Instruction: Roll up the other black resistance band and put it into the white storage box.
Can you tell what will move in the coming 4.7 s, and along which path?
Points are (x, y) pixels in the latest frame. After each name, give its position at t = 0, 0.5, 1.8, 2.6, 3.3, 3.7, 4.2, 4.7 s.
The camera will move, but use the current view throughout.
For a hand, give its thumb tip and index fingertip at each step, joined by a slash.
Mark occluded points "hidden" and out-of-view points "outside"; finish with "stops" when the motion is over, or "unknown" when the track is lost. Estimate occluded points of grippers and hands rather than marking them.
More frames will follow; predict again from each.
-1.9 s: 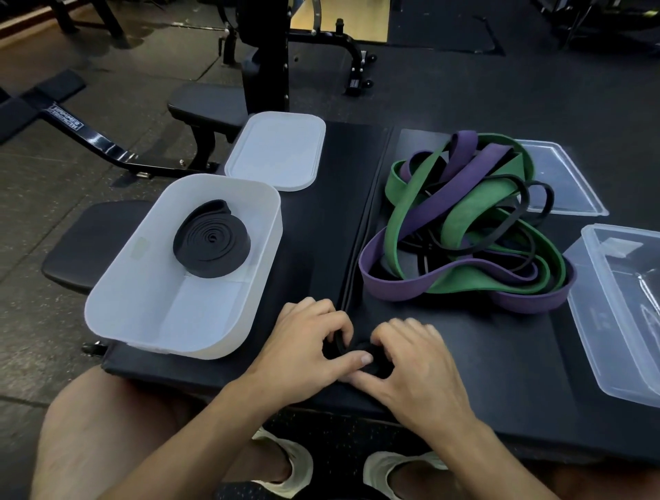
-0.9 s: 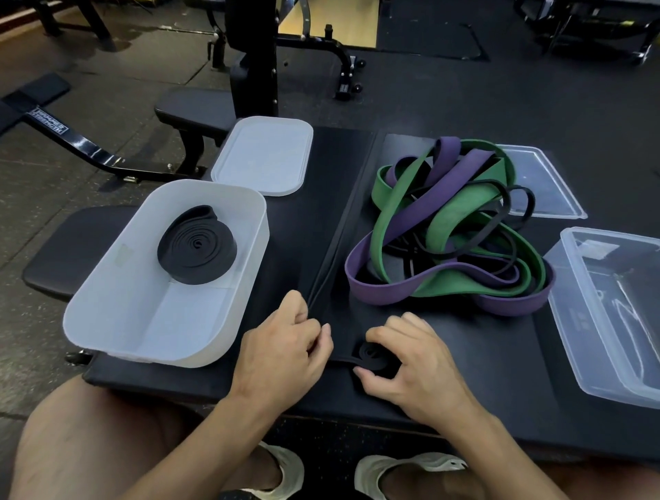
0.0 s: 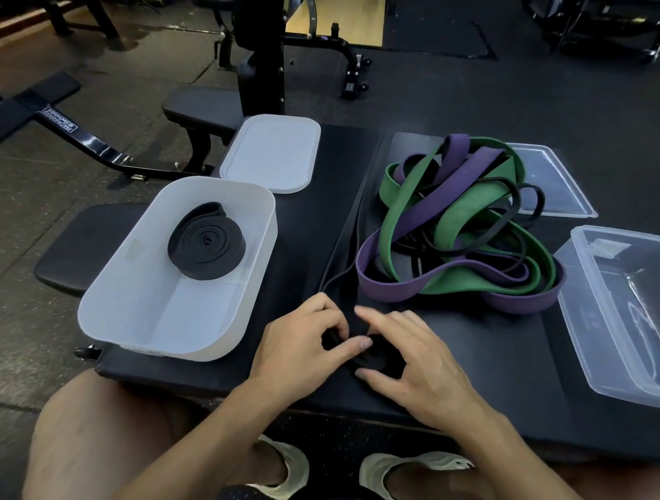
wide black resistance band: (369, 353) (372, 351) (383, 349) stops
left hand: (370, 338)/(344, 340) (369, 338)/(348, 339) (338, 318)/(315, 336) (372, 335)/(323, 341) (372, 348)/(370, 318) (369, 343)/(373, 321) (360, 345)/(379, 327) (346, 344)/(375, 324)
right hand: (357, 370)/(354, 307) (349, 367)/(372, 340) (375, 366)/(369, 331) (358, 364)/(380, 334) (384, 368)/(374, 313) (361, 366)/(384, 320) (381, 369)/(376, 298) (366, 362)/(384, 328)

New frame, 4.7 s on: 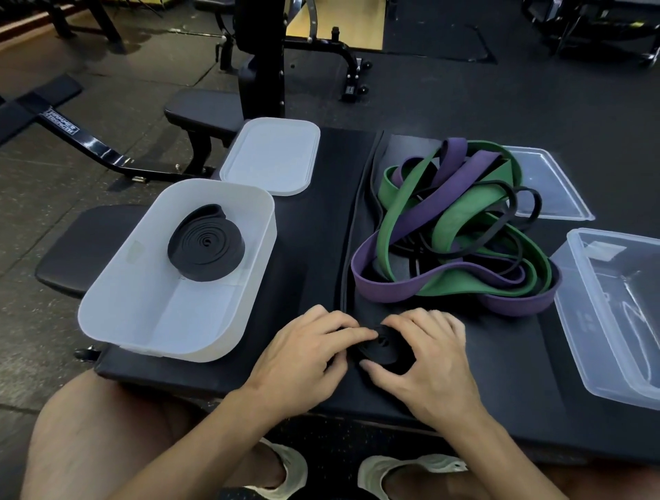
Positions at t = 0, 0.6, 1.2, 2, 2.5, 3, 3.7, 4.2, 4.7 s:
left hand: (344, 345)/(372, 326) (319, 336)/(320, 322) (318, 363)/(314, 336) (368, 353)/(381, 334) (350, 343)/(376, 324) (357, 342)/(374, 332) (356, 345)/(375, 334) (335, 320)/(352, 308) (298, 350)/(302, 345)
right hand: (364, 364)/(382, 329) (370, 364)/(382, 329) (375, 369)/(381, 330) (377, 374)/(372, 316) (378, 369)/(376, 320) (360, 365)/(394, 324) (358, 367)/(388, 316) (374, 361)/(385, 317) (375, 362)/(386, 318)

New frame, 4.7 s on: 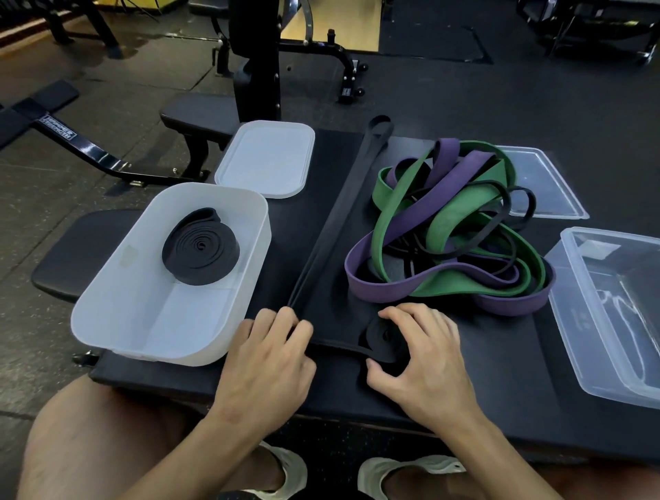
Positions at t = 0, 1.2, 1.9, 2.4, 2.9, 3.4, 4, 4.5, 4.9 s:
left hand: (293, 353)/(296, 348) (364, 348)/(374, 335) (348, 345)/(372, 343) (338, 350)/(369, 341) (315, 338)/(333, 325) (306, 360)/(311, 352) (349, 356)/(375, 350) (344, 351)/(374, 346) (347, 350)/(371, 349)
right hand: (369, 364)/(380, 319) (356, 367)/(382, 316) (389, 370)/(367, 306) (367, 359)/(386, 313) (382, 367)/(375, 317) (383, 370)/(372, 318) (366, 379)/(365, 320) (374, 366)/(372, 317) (360, 372)/(376, 317)

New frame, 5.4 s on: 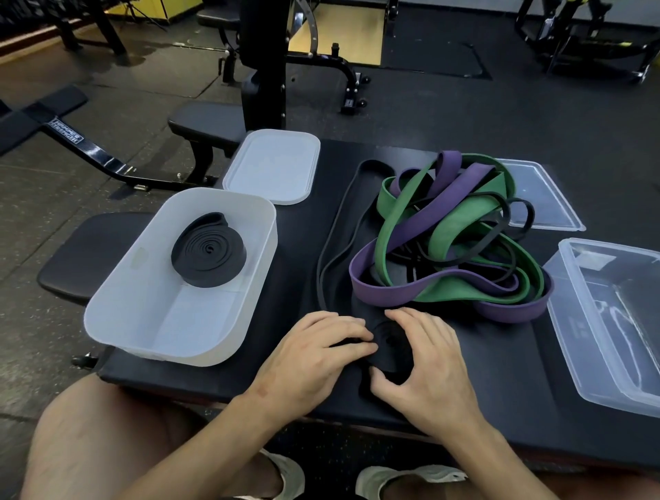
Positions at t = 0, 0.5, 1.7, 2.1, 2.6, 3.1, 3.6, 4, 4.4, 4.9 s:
wide black resistance band: (388, 348) (387, 346) (383, 347) (383, 348) (384, 352) (386, 351) (385, 351) (380, 349) (377, 352) (374, 360)
left hand: (343, 349)/(373, 342) (349, 351)/(371, 344) (302, 360)/(305, 357) (317, 362)/(340, 332) (356, 362)/(374, 354) (333, 359)/(371, 346) (344, 357)/(370, 348) (335, 350)/(363, 324) (329, 338)/(343, 322) (322, 370)/(346, 340)
right hand: (374, 371)/(386, 316) (355, 373)/(396, 320) (367, 374)/(382, 320) (380, 379)/(376, 321) (354, 379)/(382, 323) (380, 380)/(379, 322) (354, 381)/(394, 326) (370, 380)/(382, 323) (380, 389)/(372, 328) (390, 388)/(361, 334)

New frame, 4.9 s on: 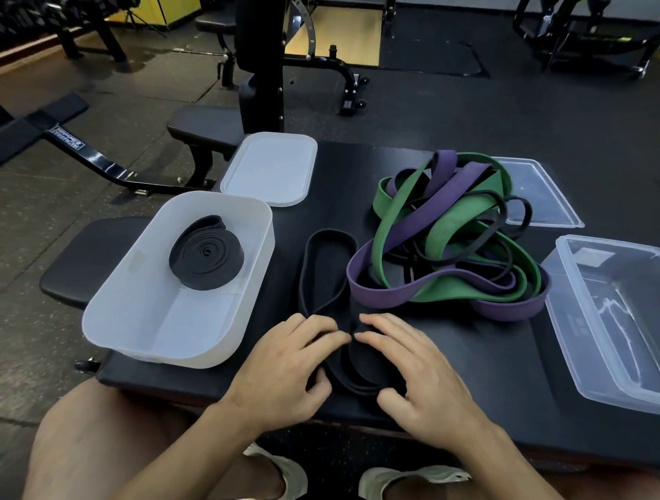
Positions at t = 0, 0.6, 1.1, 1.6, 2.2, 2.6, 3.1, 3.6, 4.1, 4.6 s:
wide black resistance band: (371, 360) (373, 356) (372, 356) (360, 357) (360, 355) (364, 363) (358, 359) (369, 363) (365, 358) (369, 365)
left hand: (319, 371)/(343, 341) (335, 352)/(352, 342) (345, 354)/(342, 336) (344, 347)/(348, 322) (333, 336)/(330, 321) (343, 341)/(331, 340) (342, 335)/(327, 338) (346, 336)/(327, 342) (345, 330)/(327, 341) (348, 337)/(326, 348)
right hand: (387, 388)/(358, 334) (351, 392)/(380, 332) (352, 379)/(377, 335) (366, 364)/(360, 330) (339, 391)/(373, 331) (369, 407)/(356, 324) (326, 384)/(371, 342) (370, 402)/(357, 317) (337, 386)/(375, 342) (353, 418)/(357, 332)

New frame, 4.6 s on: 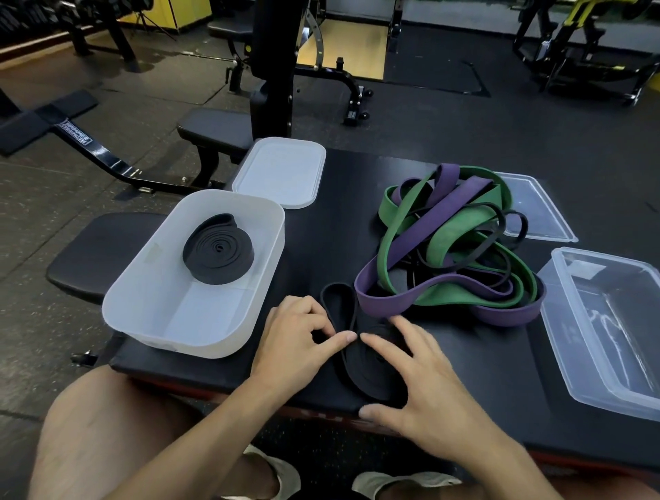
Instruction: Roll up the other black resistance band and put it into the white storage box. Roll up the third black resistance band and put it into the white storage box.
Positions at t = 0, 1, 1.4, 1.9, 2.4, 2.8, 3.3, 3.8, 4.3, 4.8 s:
wide black resistance band: (373, 361) (356, 371) (353, 369) (354, 353) (266, 275) (217, 238) (206, 234) (220, 231) stops
left hand: (354, 333)/(332, 345) (348, 334)/(325, 342) (343, 333)/(353, 324) (333, 320)/(345, 310) (234, 241)/(242, 227) (193, 241)/(200, 229) (196, 242)/(201, 238) (212, 237)/(204, 220) (392, 257)/(393, 241) (460, 268)/(454, 251)
right hand: (358, 410)/(362, 329) (346, 421)/(354, 319) (345, 421)/(350, 307) (340, 406)/(352, 338) (241, 321)/(265, 265) (196, 254)/(225, 228) (204, 248)/(217, 229) (233, 237)/(236, 219) (417, 247)/(421, 240) (501, 272)/(481, 234)

